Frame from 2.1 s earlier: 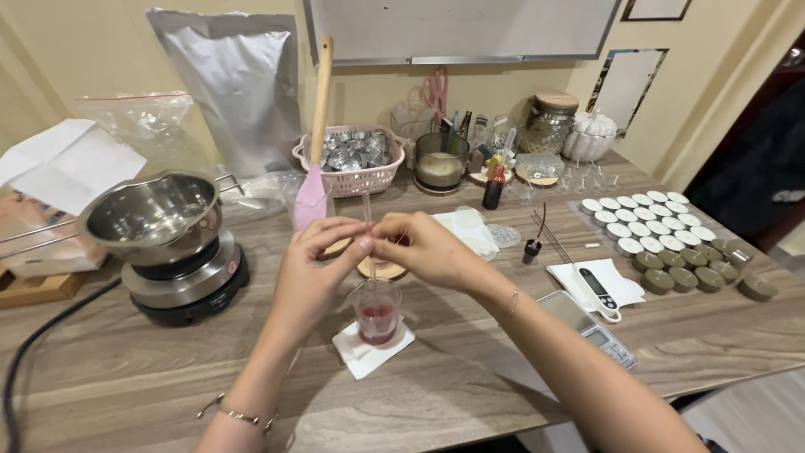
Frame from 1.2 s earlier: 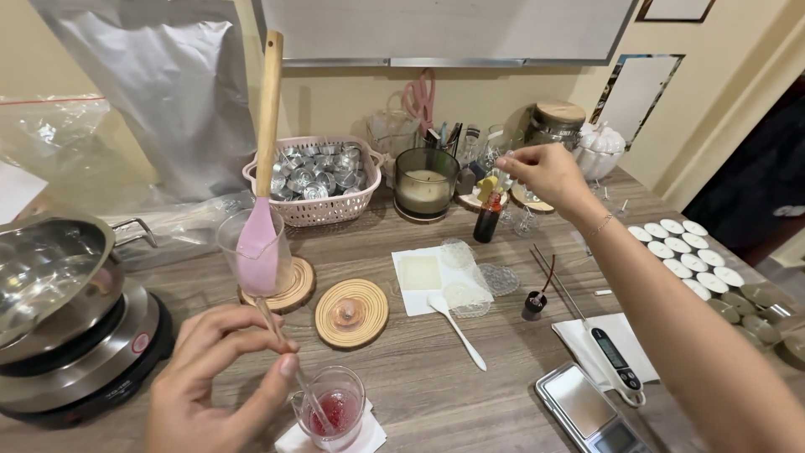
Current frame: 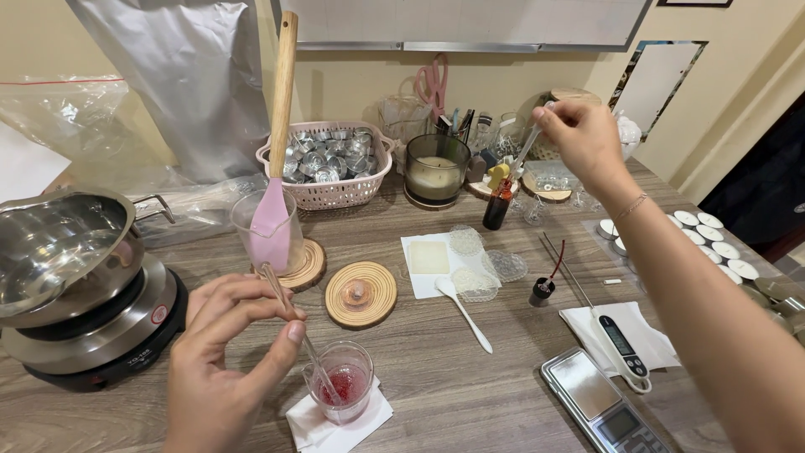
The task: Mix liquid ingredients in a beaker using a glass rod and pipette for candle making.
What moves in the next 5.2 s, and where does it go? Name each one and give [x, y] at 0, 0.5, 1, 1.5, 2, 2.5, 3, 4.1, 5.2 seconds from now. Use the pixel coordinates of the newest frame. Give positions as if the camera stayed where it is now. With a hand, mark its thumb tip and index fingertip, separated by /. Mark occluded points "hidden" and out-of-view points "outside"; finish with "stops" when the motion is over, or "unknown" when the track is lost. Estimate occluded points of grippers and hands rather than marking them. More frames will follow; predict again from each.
clear plastic pipette: [523, 152] [516, 161] [511, 175] [512, 173] [516, 162] [522, 156] [520, 155] [521, 159] [546, 150]
right hand: [537, 112]/[535, 120] [520, 127]/[522, 134] [510, 147]/[515, 147] [513, 143]/[518, 142] [524, 124]/[526, 128] [535, 115]/[533, 123] [532, 117]/[532, 125] [527, 119]/[530, 135] [583, 95]/[574, 117]

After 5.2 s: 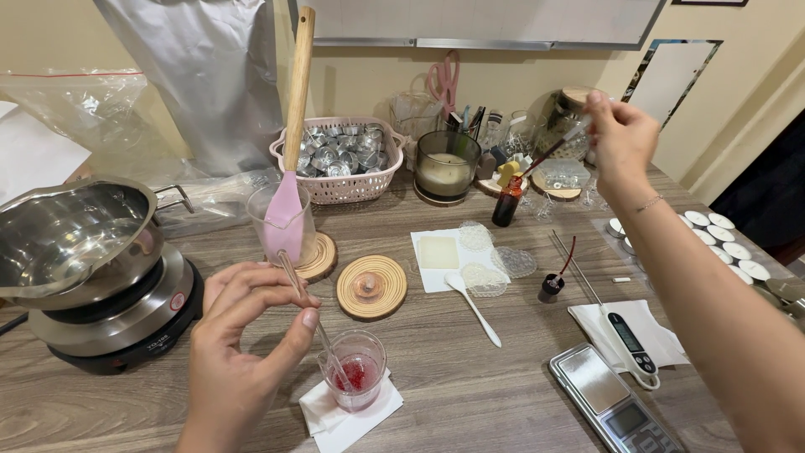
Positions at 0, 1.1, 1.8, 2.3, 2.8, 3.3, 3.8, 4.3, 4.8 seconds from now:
clear plastic pipette: [555, 147] [408, 265] [396, 264] [389, 270] [388, 271] [389, 269] [401, 264] [391, 270] [384, 270]
left hand: [314, 317]/[308, 304] [300, 311]/[288, 304] [299, 302]/[297, 293] [301, 301]/[297, 294] [301, 300]/[295, 292] [299, 299]/[295, 293] [301, 301]/[297, 289] [294, 296]/[296, 277] [295, 295]/[297, 277]
right hand: [593, 92]/[583, 115] [433, 179]/[423, 215] [408, 182]/[403, 216] [398, 187]/[395, 224] [393, 186]/[391, 223] [398, 184]/[394, 220] [418, 180]/[413, 212] [406, 187]/[399, 220] [400, 190]/[391, 223]

